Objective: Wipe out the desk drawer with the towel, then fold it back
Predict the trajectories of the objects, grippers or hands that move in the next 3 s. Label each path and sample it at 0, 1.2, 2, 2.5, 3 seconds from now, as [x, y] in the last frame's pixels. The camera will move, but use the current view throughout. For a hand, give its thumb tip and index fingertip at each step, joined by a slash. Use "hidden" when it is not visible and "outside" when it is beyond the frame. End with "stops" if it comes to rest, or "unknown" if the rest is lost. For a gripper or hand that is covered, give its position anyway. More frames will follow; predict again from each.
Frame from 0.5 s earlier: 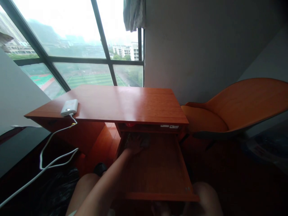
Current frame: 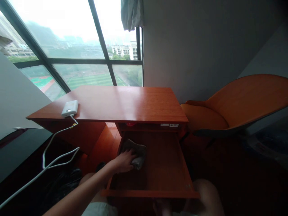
gray patterned towel: [135, 154] [159, 162] [152, 138] [164, 142] [166, 167]
left hand: [132, 167]/[139, 157] [156, 180]/[163, 164] [157, 142]/[157, 132] [173, 151]/[171, 138] [166, 188]/[174, 173]

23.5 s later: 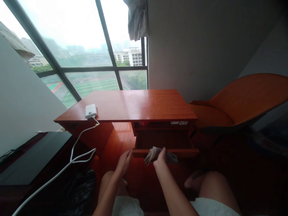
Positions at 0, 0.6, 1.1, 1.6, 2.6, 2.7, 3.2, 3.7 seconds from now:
gray patterned towel: [160, 156] [135, 153] [134, 155] [137, 158] [200, 155] [197, 152] [178, 156] [137, 156]
left hand: [132, 152]/[135, 149] [133, 147]/[135, 152] [134, 154]/[136, 151] [134, 154]/[136, 149] [133, 155]/[134, 148] [133, 155]/[134, 149] [133, 159]/[132, 153] unknown
right hand: [163, 147]/[156, 149] [137, 147]/[133, 146] [138, 153]/[136, 151] [141, 156]/[139, 154] [199, 155]/[198, 155] [198, 155]/[198, 150] [170, 164]/[169, 152] [127, 170]/[127, 158]

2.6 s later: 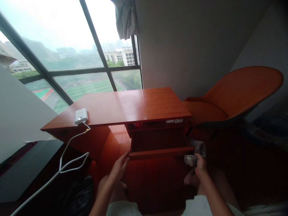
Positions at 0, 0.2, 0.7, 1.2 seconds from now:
gray patterned towel: [196, 152] [193, 150] [174, 156] [132, 160]
left hand: [129, 159]/[129, 151] [128, 159]/[129, 152] [128, 164]/[128, 157] unknown
right hand: [195, 153]/[195, 153] [194, 153]/[194, 148] [167, 166]/[165, 153] [122, 176]/[122, 163]

